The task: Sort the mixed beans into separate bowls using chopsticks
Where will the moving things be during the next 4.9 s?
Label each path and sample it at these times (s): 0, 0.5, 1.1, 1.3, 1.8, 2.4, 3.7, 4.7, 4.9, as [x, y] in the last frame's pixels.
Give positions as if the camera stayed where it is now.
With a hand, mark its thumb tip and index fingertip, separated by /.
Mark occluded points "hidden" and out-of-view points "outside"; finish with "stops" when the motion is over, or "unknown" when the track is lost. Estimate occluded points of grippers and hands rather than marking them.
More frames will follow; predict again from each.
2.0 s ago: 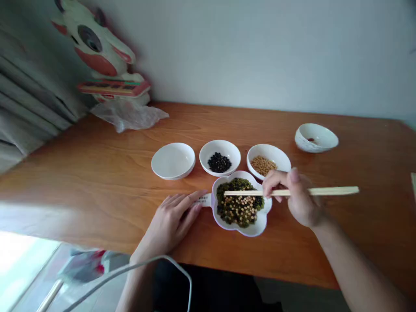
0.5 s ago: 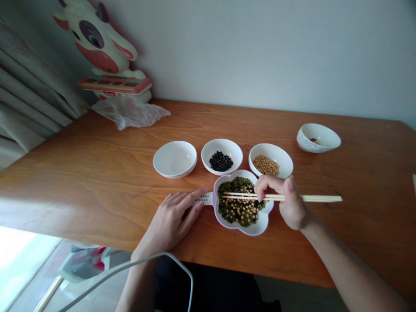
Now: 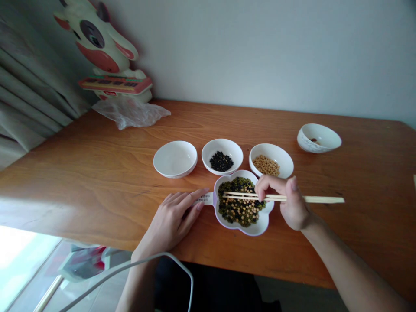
pair of wooden chopsticks: [283, 198] [281, 199] [281, 199] [290, 195] [300, 191] [303, 191] [294, 190] [350, 182] [351, 179]
right hand: [295, 179]/[263, 203] [293, 182]/[262, 205] [287, 184]/[261, 204] [298, 177]/[269, 200] [307, 172]/[275, 196] [312, 170]/[277, 195] [306, 169]/[274, 198] outside/[339, 181] outside/[342, 178]

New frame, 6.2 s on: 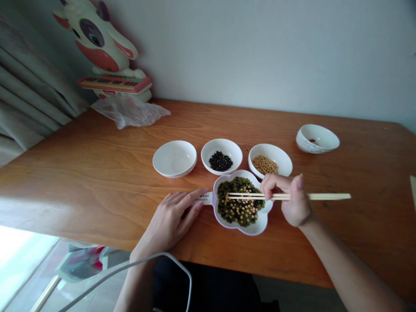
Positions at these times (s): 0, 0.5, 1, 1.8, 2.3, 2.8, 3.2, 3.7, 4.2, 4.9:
pair of wooden chopsticks: [289, 197] [305, 189] [289, 193] [339, 178] [329, 186] [291, 195] [288, 197] [296, 196] [287, 195] [284, 196]
right hand: [297, 178]/[270, 202] [336, 165]/[286, 194] [302, 176]/[270, 199] outside/[329, 178] [369, 161]/[307, 188] [308, 175]/[273, 202] [299, 179]/[270, 205] [313, 176]/[278, 204] [299, 176]/[270, 203] [297, 179]/[267, 202]

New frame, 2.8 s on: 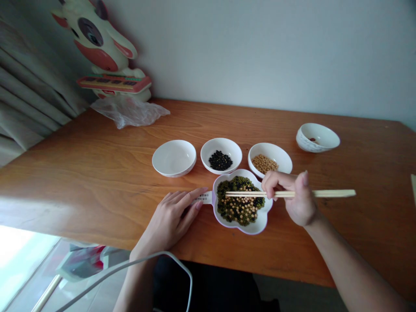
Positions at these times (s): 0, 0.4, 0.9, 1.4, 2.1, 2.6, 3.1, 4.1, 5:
right hand: [308, 174]/[272, 201] [298, 178]/[270, 204] [313, 174]/[277, 203] [298, 175]/[270, 202] [297, 178]/[267, 201] [297, 177]/[268, 202] [296, 176]/[266, 202] stops

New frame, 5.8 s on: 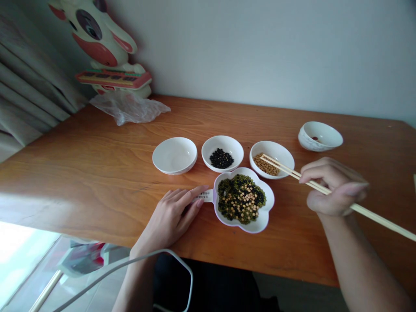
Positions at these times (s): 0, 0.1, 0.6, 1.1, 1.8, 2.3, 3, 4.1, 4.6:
pair of wooden chopsticks: [339, 198] [335, 199] [333, 202] [322, 187] [339, 188] [333, 190] [285, 199] [291, 195] [285, 195]
right hand: [354, 189]/[299, 185] [344, 190]/[297, 186] [337, 192]/[297, 184] [312, 168]/[289, 180] [339, 164]/[299, 178] [354, 165]/[302, 189] [299, 179]/[267, 206] [314, 172]/[276, 202] [298, 175]/[270, 203]

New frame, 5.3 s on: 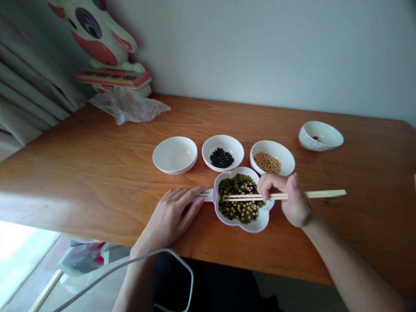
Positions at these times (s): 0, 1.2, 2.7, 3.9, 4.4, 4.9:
pair of wooden chopsticks: [284, 196] [284, 197] [344, 200] [305, 254] [340, 233] [310, 186]
left hand: [200, 203]/[208, 188] [200, 202]/[208, 188] [200, 203]/[208, 188] [198, 202]/[198, 177] [198, 202]/[199, 185] [198, 200]/[199, 188]
right hand: [296, 175]/[268, 204] [299, 177]/[268, 205] [383, 195]/[316, 189] [333, 247]/[290, 236] [369, 209]/[310, 218] [291, 161]/[289, 192]

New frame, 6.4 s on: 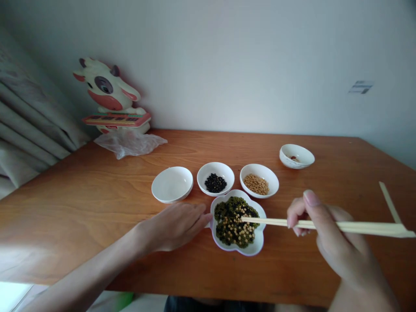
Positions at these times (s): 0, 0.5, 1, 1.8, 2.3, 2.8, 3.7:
pair of wooden chopsticks: [326, 226] [307, 211] [302, 198] hidden hidden hidden [301, 209]
left hand: [206, 224]/[206, 227] [213, 211]/[209, 225] [209, 215]/[208, 222] [209, 220]/[209, 223] stops
right hand: [305, 198]/[293, 228] [284, 184]/[275, 213] [276, 177]/[276, 202] unknown

